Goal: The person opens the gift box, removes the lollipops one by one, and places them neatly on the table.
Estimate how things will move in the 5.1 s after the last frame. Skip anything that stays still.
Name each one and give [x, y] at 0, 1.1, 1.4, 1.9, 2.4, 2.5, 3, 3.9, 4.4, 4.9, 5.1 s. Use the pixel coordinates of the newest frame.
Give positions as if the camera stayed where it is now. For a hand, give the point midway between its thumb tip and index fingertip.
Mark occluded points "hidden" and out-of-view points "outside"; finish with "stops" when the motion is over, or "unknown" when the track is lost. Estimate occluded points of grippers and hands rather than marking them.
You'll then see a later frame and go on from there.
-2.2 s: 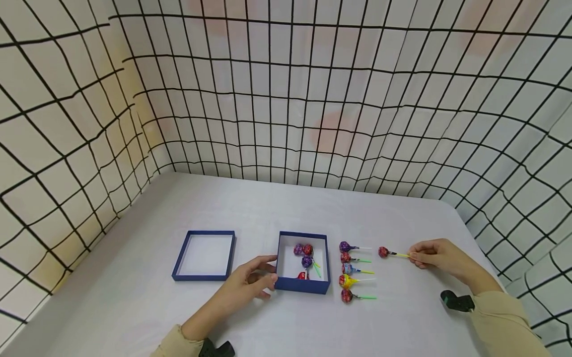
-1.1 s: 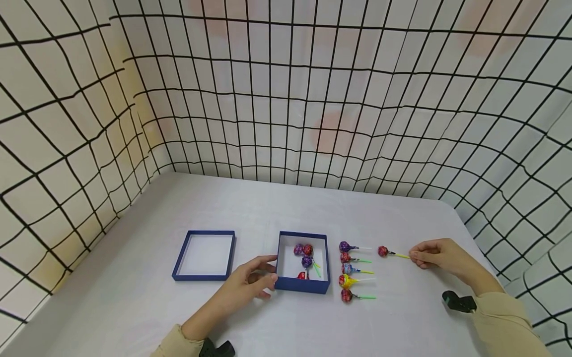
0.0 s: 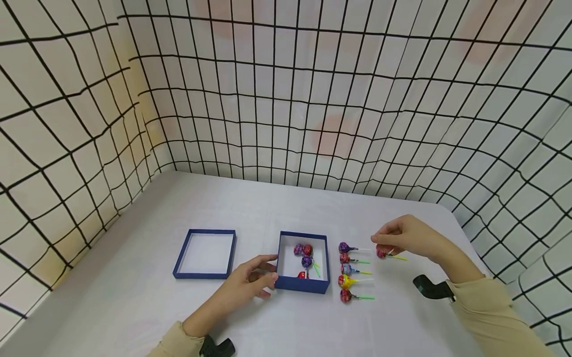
purple lollipop with white stick: [307, 265] [307, 265] [307, 265] [307, 265] [301, 265] [300, 265] [294, 265] [298, 252] [320, 246] [359, 250] [370, 253]
right hand: [376, 242] [318, 262] [314, 268] [311, 272] [308, 276] [308, 276] [309, 274] [318, 255] [342, 250] [379, 252] [390, 255]

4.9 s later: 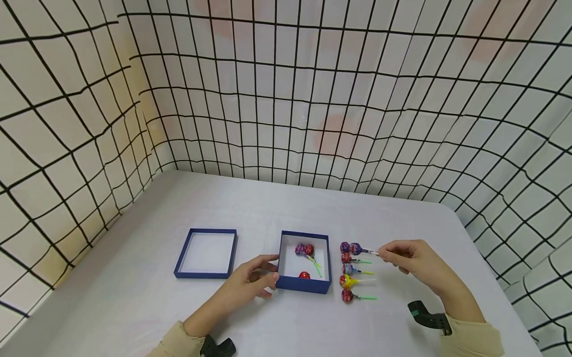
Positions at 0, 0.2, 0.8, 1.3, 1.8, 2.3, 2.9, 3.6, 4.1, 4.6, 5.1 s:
purple lollipop with white stick: [361, 250] [372, 253] [391, 262] stops
right hand: [382, 253] [393, 255] [410, 264] [410, 266] [407, 266] [405, 265] [407, 264] [408, 264] [407, 259] [383, 244] [342, 245]

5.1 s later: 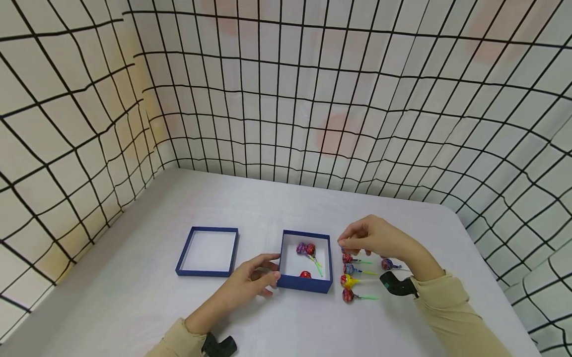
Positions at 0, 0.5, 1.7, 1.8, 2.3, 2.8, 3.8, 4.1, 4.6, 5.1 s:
bright red lollipop with white stick: [306, 275] [306, 275] [293, 266] [293, 266] [290, 268] [294, 261] [295, 259] [294, 259] stops
right hand: [343, 245] [311, 262] [301, 265] [301, 265] [295, 268] [302, 264] [299, 273] [298, 274] [302, 272] [307, 269]

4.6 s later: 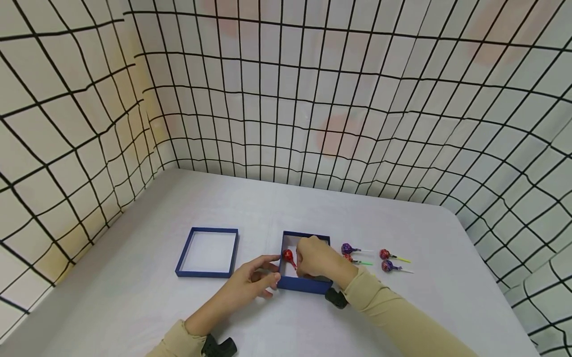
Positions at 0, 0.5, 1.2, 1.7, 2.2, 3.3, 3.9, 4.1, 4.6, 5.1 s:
bright red lollipop with white stick: [290, 260] [291, 258] [294, 250] [305, 240] [328, 243] [381, 265] [396, 277] stops
right hand: [303, 273] [308, 270] [316, 253] [328, 243] [353, 243] [407, 264] [420, 277] stops

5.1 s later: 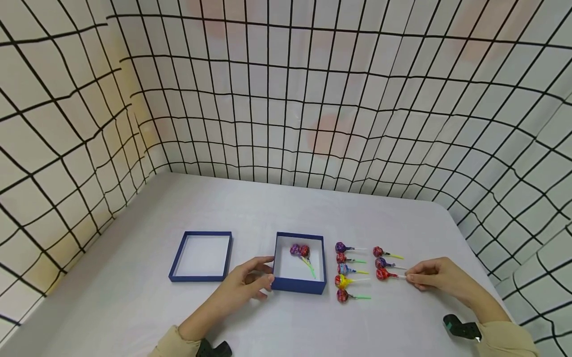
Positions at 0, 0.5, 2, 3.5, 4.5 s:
pink and purple lollipop with yellow stick: [298, 252] [298, 252] [298, 252] [290, 251] [286, 257]
right hand: [409, 276] [409, 272] [321, 246] [300, 260] [300, 268]

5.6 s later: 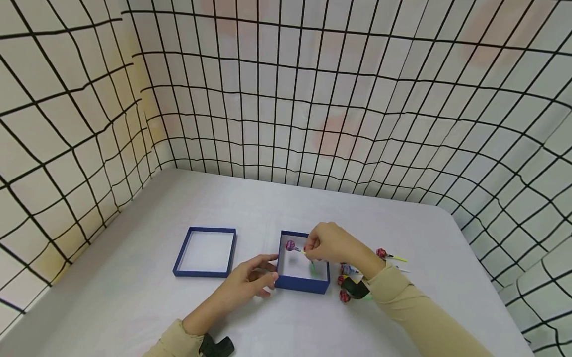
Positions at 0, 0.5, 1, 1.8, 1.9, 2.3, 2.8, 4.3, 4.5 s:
pink and purple lollipop with yellow stick: [295, 248] [312, 245] [337, 253] [381, 270] [384, 273] [394, 286] stops
right hand: [313, 256] [331, 253] [357, 261] [401, 277] [404, 280] [413, 290] [410, 293] [410, 283] [404, 274]

